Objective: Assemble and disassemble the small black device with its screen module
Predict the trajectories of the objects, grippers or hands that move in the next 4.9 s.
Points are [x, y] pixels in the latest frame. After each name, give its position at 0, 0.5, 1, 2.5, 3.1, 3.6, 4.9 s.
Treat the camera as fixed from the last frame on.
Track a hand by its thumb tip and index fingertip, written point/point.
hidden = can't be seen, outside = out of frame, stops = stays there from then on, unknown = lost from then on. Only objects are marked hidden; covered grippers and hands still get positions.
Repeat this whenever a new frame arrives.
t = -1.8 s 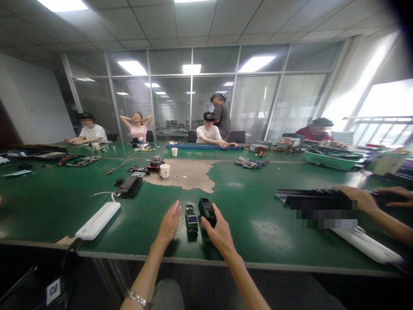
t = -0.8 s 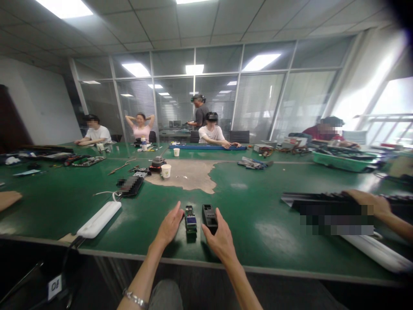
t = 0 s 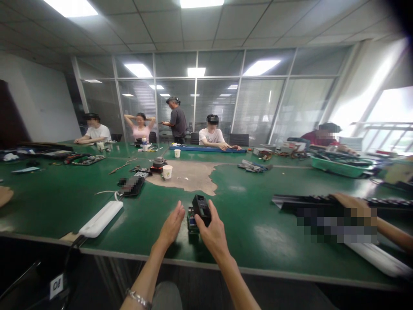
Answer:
black plastic device casing: [201, 210] [192, 213] [193, 218] [212, 219] [212, 217] [193, 212] [201, 207]
right hand: [200, 216]/[210, 201] [189, 219]/[198, 203] [190, 227]/[199, 208] [209, 227]/[219, 210] [209, 221]/[219, 208] [190, 219]/[199, 203] [198, 213]/[207, 201]

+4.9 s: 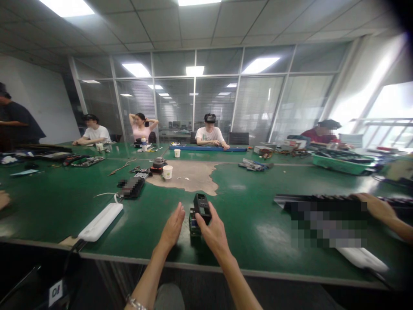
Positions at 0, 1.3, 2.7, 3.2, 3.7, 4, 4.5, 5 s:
black plastic device casing: [202, 208] [211, 220] [194, 220] [194, 218] [206, 208] [212, 219] stops
right hand: [200, 215]/[208, 202] [210, 228]/[218, 213] [191, 227]/[202, 209] [191, 226]/[202, 212] [203, 213]/[214, 202] [209, 223]/[219, 212] [208, 227]/[221, 212] [211, 228]/[220, 213]

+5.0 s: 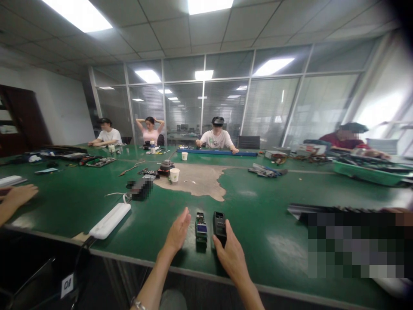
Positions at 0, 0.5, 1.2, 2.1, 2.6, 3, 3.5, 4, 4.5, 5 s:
black plastic device casing: [220, 227] [206, 217] [201, 222] [201, 225] [218, 220] [221, 228] [223, 228] [224, 228] [203, 219] [200, 221]
right hand: [218, 235]/[228, 221] [205, 222]/[214, 208] [199, 231]/[209, 214] [197, 232]/[205, 219] [214, 224]/[222, 214] [217, 233]/[231, 220] [218, 234]/[236, 219] [222, 232]/[234, 220] [203, 221]/[213, 210] [196, 225]/[208, 211]

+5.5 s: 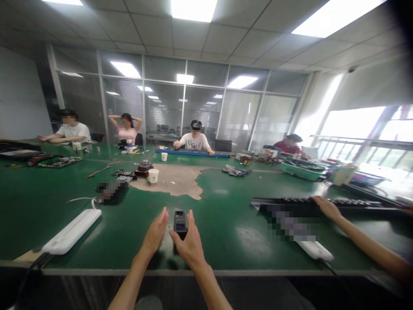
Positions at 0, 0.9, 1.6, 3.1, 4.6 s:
black plastic device casing: [181, 223] [185, 220] [195, 227] [184, 218] [179, 224]
left hand: [167, 215]/[166, 208] [169, 217]/[167, 210] [168, 216]/[167, 209] [170, 217]/[168, 208] [169, 218]/[173, 214]
right hand: [175, 232]/[191, 212] [182, 229]/[191, 211] [193, 236]/[202, 217] [183, 225]/[190, 207] [174, 232]/[182, 225]

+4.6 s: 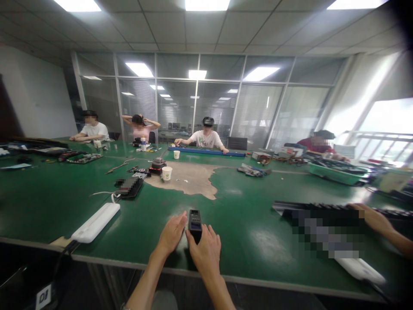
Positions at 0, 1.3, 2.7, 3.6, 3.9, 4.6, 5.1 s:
black plastic device casing: [195, 224] [214, 227] [194, 221] [195, 224] [195, 222] [214, 225] [215, 226]
right hand: [190, 231]/[198, 225] [207, 237]/[226, 227] [189, 227]/[200, 224] [190, 232]/[201, 227] [190, 227]/[200, 222] [211, 231]/[221, 228] [209, 234]/[229, 227]

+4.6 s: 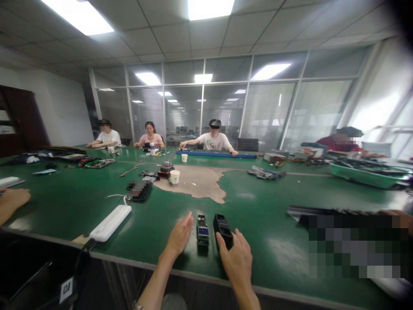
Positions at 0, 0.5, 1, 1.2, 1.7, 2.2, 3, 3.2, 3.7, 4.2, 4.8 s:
black plastic device casing: [223, 230] [223, 231] [224, 232] [220, 225] [203, 221] [202, 229] [204, 229] [205, 225] [224, 227] [223, 231] [224, 230]
right hand: [219, 235]/[230, 233] [217, 238]/[238, 232] [218, 238]/[231, 236] [218, 231]/[226, 230] [200, 227]/[211, 225] [198, 235]/[210, 232] [200, 238]/[209, 229] [201, 234]/[209, 225] [221, 233]/[228, 226] [221, 239]/[233, 233] [223, 238]/[231, 235]

